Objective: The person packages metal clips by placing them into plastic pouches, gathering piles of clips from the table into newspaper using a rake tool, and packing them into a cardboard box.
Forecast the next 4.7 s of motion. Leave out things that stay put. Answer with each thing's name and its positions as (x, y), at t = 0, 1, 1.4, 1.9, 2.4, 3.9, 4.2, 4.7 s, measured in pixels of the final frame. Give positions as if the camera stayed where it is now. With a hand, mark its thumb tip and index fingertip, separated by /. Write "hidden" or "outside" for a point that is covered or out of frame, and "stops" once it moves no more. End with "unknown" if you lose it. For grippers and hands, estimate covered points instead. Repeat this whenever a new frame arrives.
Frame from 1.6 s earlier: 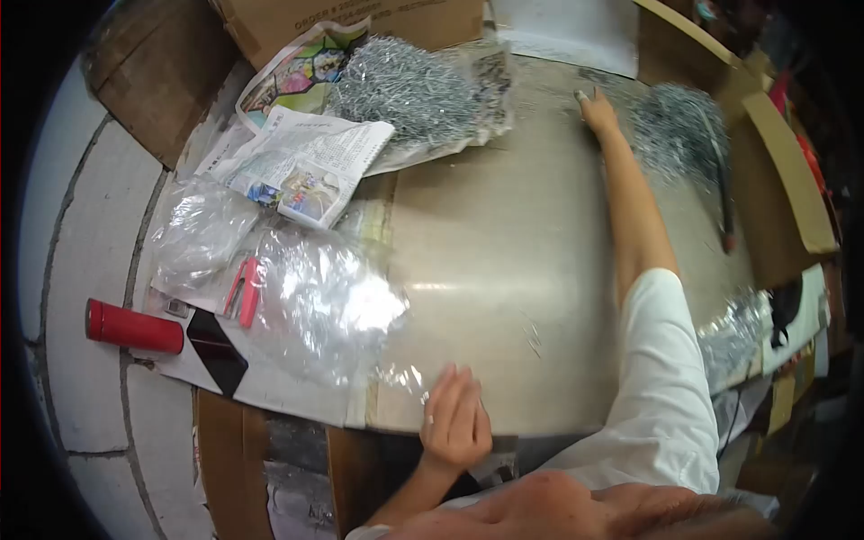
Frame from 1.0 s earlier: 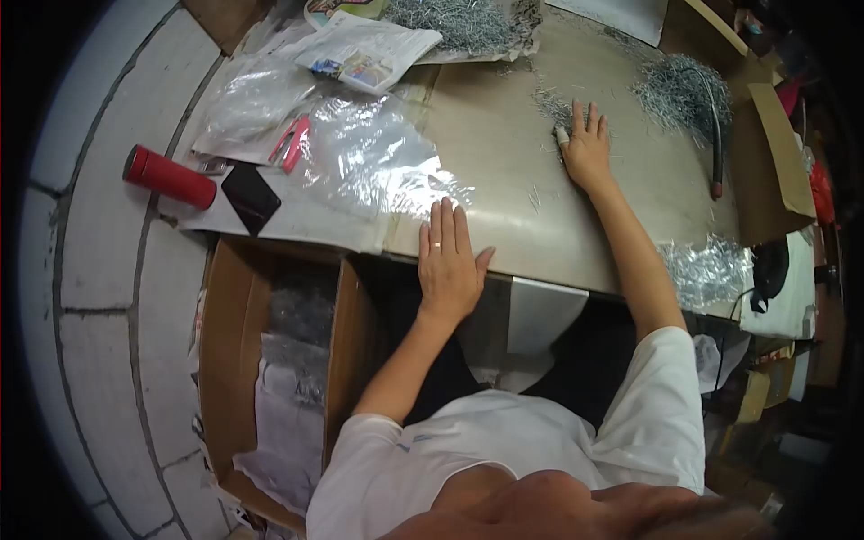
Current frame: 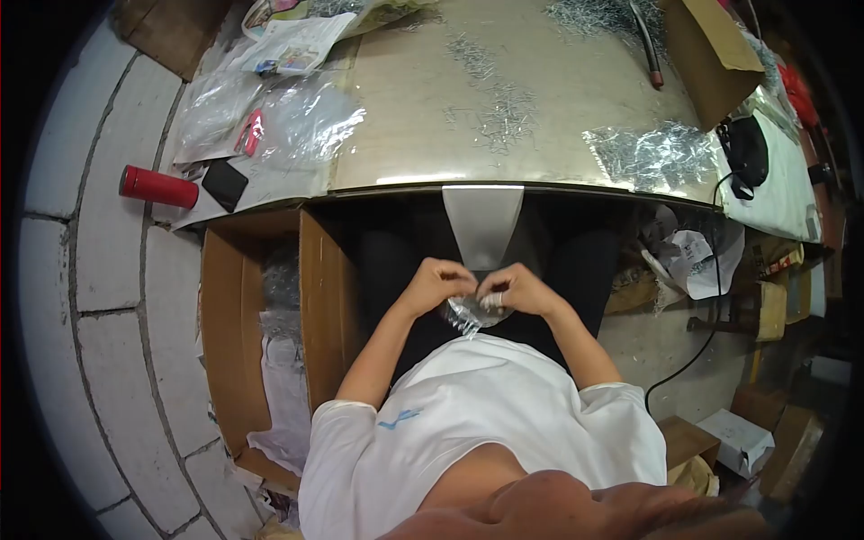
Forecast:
small clear plastic pouch: (473, 312) (479, 274) (487, 284) (486, 300) (603, 157) (597, 159) hidden hidden
small clear plastic pouch: hidden hidden hidden hidden hidden (473, 298) (485, 273) (478, 271)
left hand: (472, 286)/(473, 285) (428, 233)/(466, 256) (446, 247)/(490, 254) (484, 282)/(494, 285) (419, 212)/(433, 209) (467, 292)/(467, 287) (469, 265)/(467, 249) (463, 239)/(476, 237)
right hand: (483, 303)/(481, 301) (527, 213)/(504, 183) (527, 252)/(510, 233) (494, 283)/(486, 260) (610, 163)/(616, 150) (495, 299)/(493, 295) (534, 197)/(524, 183) (503, 138)/(506, 106)

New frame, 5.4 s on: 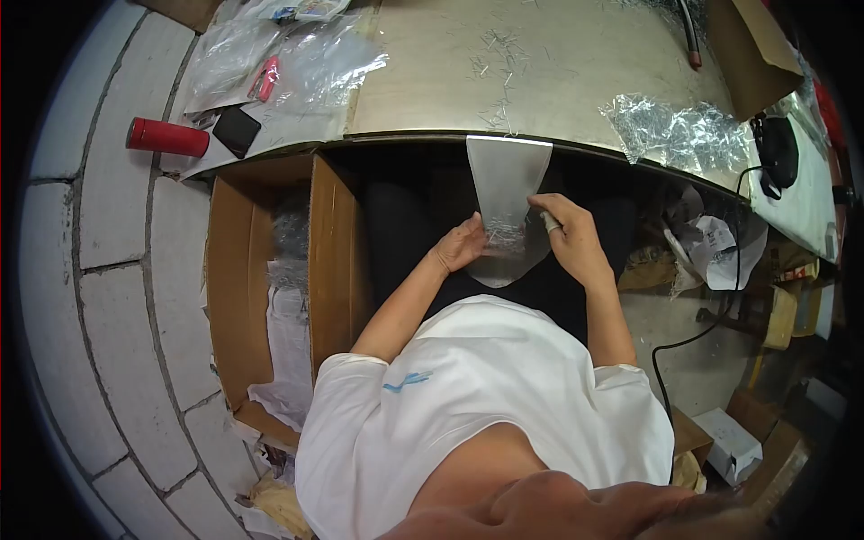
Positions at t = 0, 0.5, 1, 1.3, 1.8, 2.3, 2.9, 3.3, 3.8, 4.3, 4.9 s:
small clear plastic pouch: (504, 239) (506, 238) (502, 246) (496, 257) (616, 121) (626, 125) hidden hidden hidden hidden hidden
small clear plastic pouch: hidden hidden hidden hidden hidden (371, 68) (428, 113) (469, 155) (494, 227) (502, 246) (492, 243)
small clear plastic pouch: hidden hidden hidden hidden hidden hidden (411, 83) (425, 99) stops
left hand: (476, 208)/(513, 218) (510, 246)/(517, 226) (492, 255)/(506, 232) (502, 255)/(507, 245) (464, 177)/(486, 167) (408, 91)/(372, 62) (420, 131)/(402, 104) (448, 139)/(440, 155) (487, 199)/(486, 204) (489, 242)/(479, 235) (455, 190)/(485, 215)
right hand: (551, 223)/(534, 199) (507, 136)/(495, 101) (545, 223)/(525, 199) (511, 251)/(495, 233) (606, 127)/(616, 123) (466, 33)/(492, 3) (477, 37)/(468, 14) (487, 137)/(482, 118) (499, 209)/(500, 195) (527, 242)/(524, 234) (516, 136)/(496, 99)

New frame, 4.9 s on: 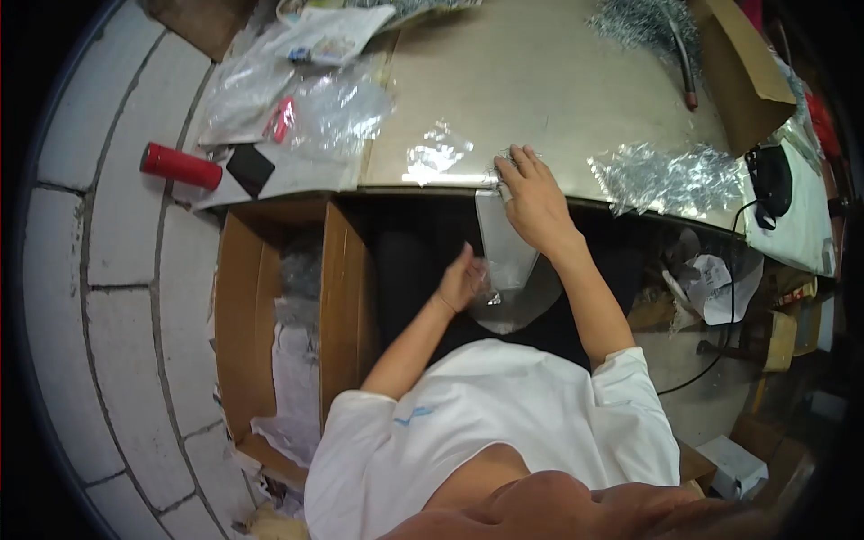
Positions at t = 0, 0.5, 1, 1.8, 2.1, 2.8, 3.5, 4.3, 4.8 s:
curved rake tool with red tip: (684, 65) (684, 65) (684, 65) (684, 65) (684, 65) (650, 6) (685, 68) stops
small clear plastic pouch: (497, 292) (509, 293) (497, 295) (615, 168) (608, 168) (608, 168) (608, 168) (608, 168) hidden
small clear plastic pouch: (435, 154) (435, 154) (435, 154) (435, 154) (445, 143) (435, 144) (444, 157) (499, 276) (502, 280)
left hand: (463, 242)/(492, 266) (496, 282)/(518, 271) (508, 305)/(512, 289) (450, 188)/(468, 187) (443, 168)/(432, 138) (442, 166)/(437, 141) (465, 187)/(451, 159) (495, 248)/(495, 248) (495, 270)/(495, 247)
right hand: (523, 193)/(504, 157) (550, 262)/(536, 244) (513, 288)/(503, 274) (624, 163)/(634, 162) (612, 82)/(616, 67) outside (521, 68)/(531, 46) (505, 264)/(502, 259) (565, 114)/(564, 117)

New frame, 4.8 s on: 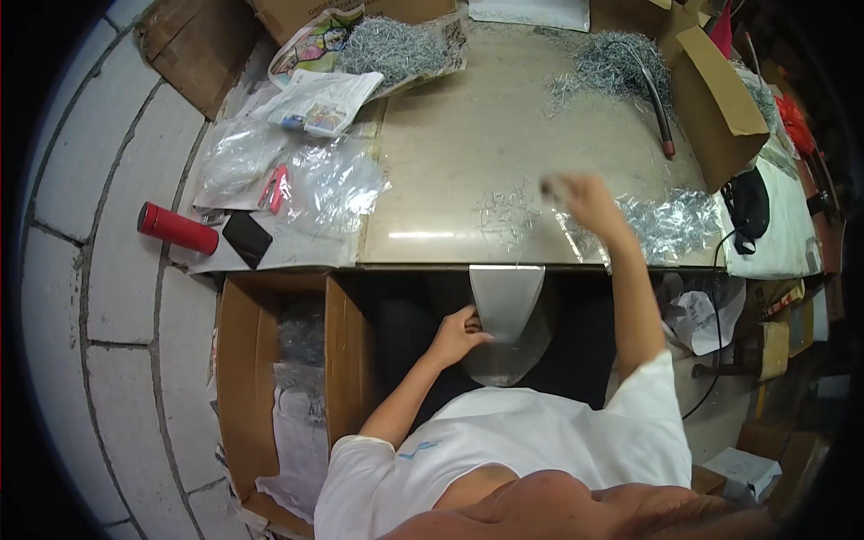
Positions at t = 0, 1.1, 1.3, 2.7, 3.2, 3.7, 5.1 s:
small clear plastic pouch: (497, 343) (496, 350) (501, 353) (499, 351) (507, 343) (511, 306) (460, 332)
left hand: (491, 336)/(489, 315) (462, 308)/(488, 322) (448, 304)/(484, 334) (487, 325)/(508, 334) (492, 333)/(496, 325) (470, 322)/(494, 323) (451, 321)/(464, 316)
right hand: (551, 188)/(549, 190) (501, 259)/(481, 225) (530, 304)/(504, 284) (518, 344)/(510, 334) (520, 330)/(516, 324) (529, 284)/(531, 287) (466, 315)/(468, 310)

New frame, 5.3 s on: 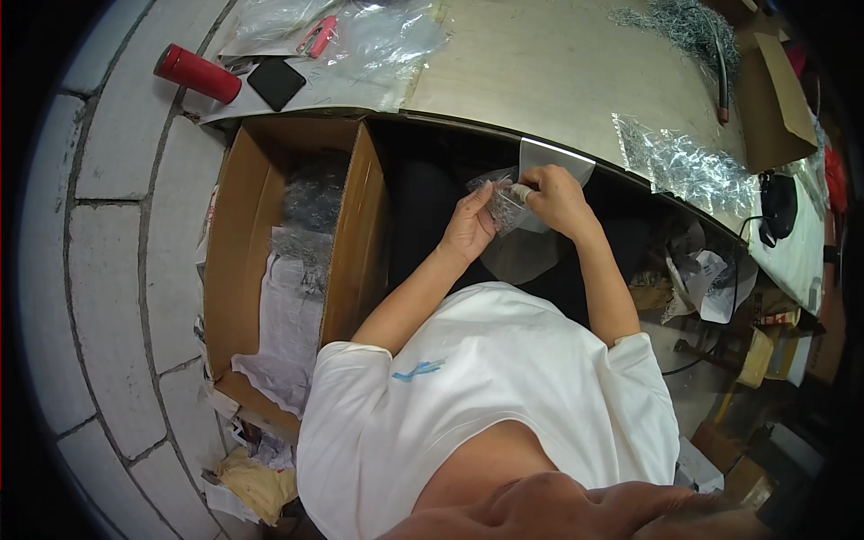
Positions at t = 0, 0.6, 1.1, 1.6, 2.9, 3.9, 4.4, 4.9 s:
small clear plastic pouch: (501, 200) (511, 205) (524, 200) (637, 146) hidden hidden hidden hidden
stack of clip-filled pouches: (661, 159) (661, 159) (661, 159) (674, 162) (663, 153) (496, 86) (272, 261) (337, 267)
left hand: (488, 184)/(505, 183) (504, 200)/(513, 192) (512, 189)/(519, 176) (629, 161)/(626, 116) (644, 168)/(641, 120) (507, 131)/(476, 74) (292, 278)/(263, 267) (348, 287)/(318, 277)
right hand: (523, 191)/(525, 187) (523, 187)/(517, 178) (539, 197)/(539, 192) (705, 173)/(706, 175) (706, 151)/(706, 143) (508, 98)/(507, 78) (274, 263)/(270, 252) (334, 264)/(338, 264)

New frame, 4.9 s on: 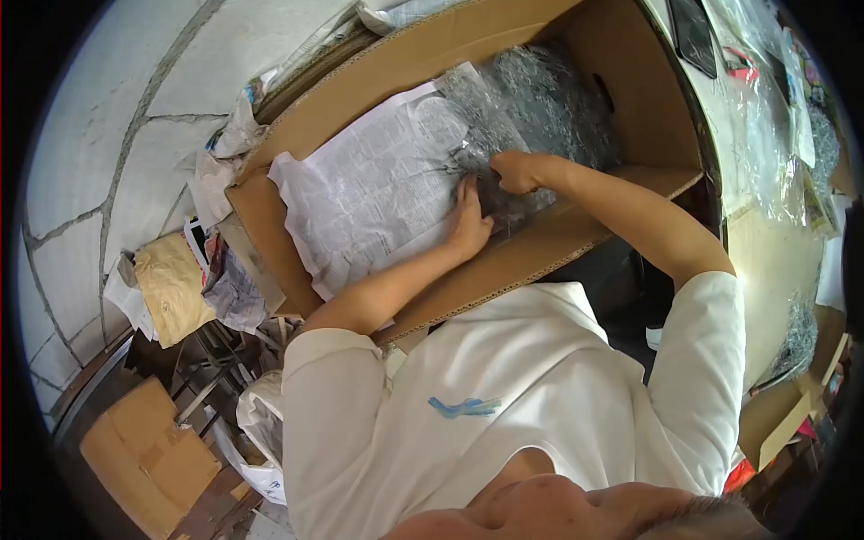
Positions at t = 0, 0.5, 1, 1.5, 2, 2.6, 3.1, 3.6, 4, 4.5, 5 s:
stack of clip-filled pouches: (497, 182) (507, 182) (520, 184) hidden hidden hidden hidden hidden (496, 191) stops
stack of clip-filled pouches: (717, 419) (717, 419) (717, 419) (717, 419) (717, 419) (723, 422) (725, 420) (737, 392) (693, 192) (447, 124) (466, 129)
white printed paper sheet: (371, 196) (371, 196) (371, 196) (371, 196) (371, 196) (371, 196) (371, 196) (371, 196) (388, 210) (384, 200) (386, 202)
left hand: (490, 213)/(472, 173) (500, 212)/(462, 166) (513, 219)/(474, 167) (541, 183)/(558, 143) (718, 412)/(732, 407) (714, 420)/(731, 406) (716, 423)/(734, 410) (758, 325)/(765, 307) (361, 120)/(366, 113) (323, 162)/(302, 164) (372, 151)/(360, 134)
right hand: (506, 183)/(502, 181) (582, 193)/(578, 183) (664, 244)/(661, 219) (718, 355)/(730, 346) (721, 442)/(714, 442) (735, 431)/(729, 426) (727, 416)/(732, 413) (740, 394)/(747, 383) (687, 175)/(678, 142) (433, 127)/(449, 111) (514, 118)/(523, 98)

